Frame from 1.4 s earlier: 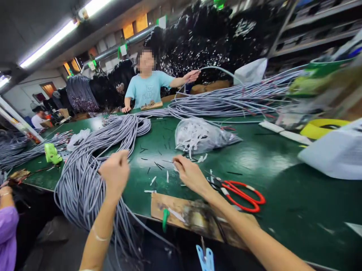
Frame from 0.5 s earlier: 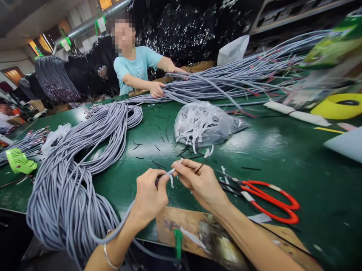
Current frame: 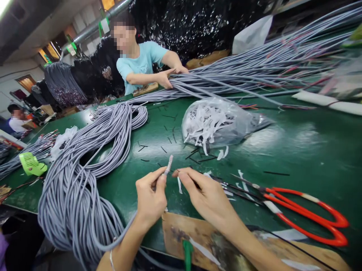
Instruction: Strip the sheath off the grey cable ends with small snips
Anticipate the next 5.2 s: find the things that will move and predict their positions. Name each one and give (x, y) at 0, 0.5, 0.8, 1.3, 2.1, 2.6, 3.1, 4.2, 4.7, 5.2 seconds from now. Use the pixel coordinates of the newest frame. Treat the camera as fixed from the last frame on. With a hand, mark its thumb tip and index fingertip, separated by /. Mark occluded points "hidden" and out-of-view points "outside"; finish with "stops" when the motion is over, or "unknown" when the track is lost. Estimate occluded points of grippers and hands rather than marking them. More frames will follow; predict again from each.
grey cable: (124, 233) (125, 232) (128, 229) (127, 230) (125, 223) (128, 227) (127, 229) (122, 211) (117, 217) (111, 224)
short thin black sleeve: (200, 181) (196, 187) (197, 189) (195, 194) (190, 186) (192, 190) (192, 184) (193, 175) hidden hidden
left hand: (164, 175)/(171, 170) (166, 176)/(171, 170) (169, 178)/(176, 178) (163, 173)/(169, 171) (160, 172)/(164, 168) (164, 177)/(170, 173) (167, 178)/(172, 173) (156, 164)/(158, 162) unknown
right hand: (178, 172)/(175, 179) (177, 175)/(180, 193) (178, 176)/(179, 191) (175, 184)/(175, 197) (174, 172)/(175, 183) (174, 174)/(174, 187) (176, 174)/(176, 185) (184, 163)/(176, 168) unknown

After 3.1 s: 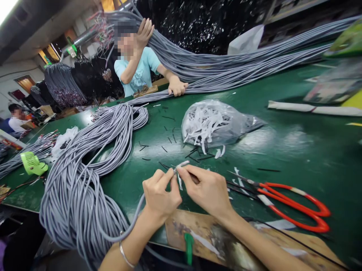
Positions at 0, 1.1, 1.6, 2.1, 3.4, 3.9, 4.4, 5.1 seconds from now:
grey cable: (134, 222) (127, 205) (123, 211) (118, 218) (122, 214) (125, 211) (122, 212) (126, 216)
short thin black sleeve: (195, 178) (196, 171) hidden hidden (197, 174) (197, 179) (198, 173) (198, 166)
left hand: (171, 174)/(175, 169) (160, 161)/(162, 159) unknown
right hand: (180, 170)/(179, 181) (188, 159)/(180, 165) unknown

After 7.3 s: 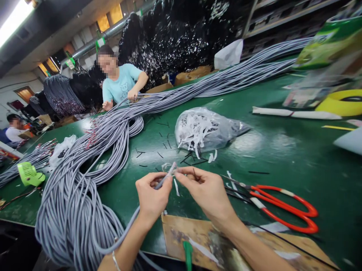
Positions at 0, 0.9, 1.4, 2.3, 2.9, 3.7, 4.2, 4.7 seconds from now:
grey cable: (128, 227) (126, 229) (126, 228) (128, 233) (122, 235) (115, 241) (111, 242) (109, 244)
short thin black sleeve: (194, 174) (191, 178) (185, 180) (179, 193) (184, 179) (185, 189) (184, 182) (196, 174)
left hand: (170, 176)/(172, 175) (170, 178)/(167, 171) (163, 170)/(164, 179) (159, 169)/(159, 178) (159, 167)/(157, 176) (172, 172)/(167, 176) (156, 168)/(157, 169) (166, 177)/(173, 179)
right hand: (175, 172)/(173, 177) (174, 174)/(174, 178) (165, 180)/(168, 181) (166, 178)/(170, 192) (169, 173)/(171, 183) (162, 188)/(158, 184) (163, 185)/(160, 182) (176, 170)/(173, 169)

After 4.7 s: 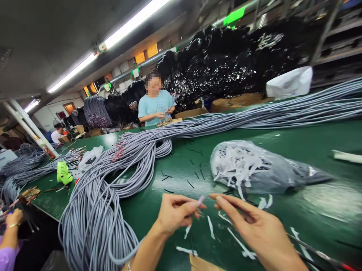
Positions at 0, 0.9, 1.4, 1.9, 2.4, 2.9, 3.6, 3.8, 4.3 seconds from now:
grey cable: (134, 252) (149, 241) (148, 241) (152, 245) (147, 246) (156, 236) (144, 242) (142, 243) (141, 244)
red-handled scissors: (334, 261) (334, 261) (334, 261) (334, 261) (334, 261) (334, 261) (334, 261) (334, 261) outside
short thin black sleeve: (242, 213) hidden hidden (224, 229) (242, 213) (224, 216) (229, 206) (257, 233) hidden
left hand: (202, 204)/(210, 210) (209, 216)/(220, 223) (200, 204)/(207, 209) (198, 211)/(208, 213) (205, 211)/(211, 210) (200, 211)/(200, 203) (202, 214)/(212, 217) (196, 207)/(199, 199) (201, 206)/(213, 204)
right hand: (214, 201)/(210, 200) (203, 200)/(222, 222) (204, 205)/(199, 205) (203, 205)/(202, 212) (210, 204)/(213, 212) (199, 206)/(202, 217) (210, 195)/(212, 211) (235, 221)/(230, 229) (301, 246)/(272, 234)

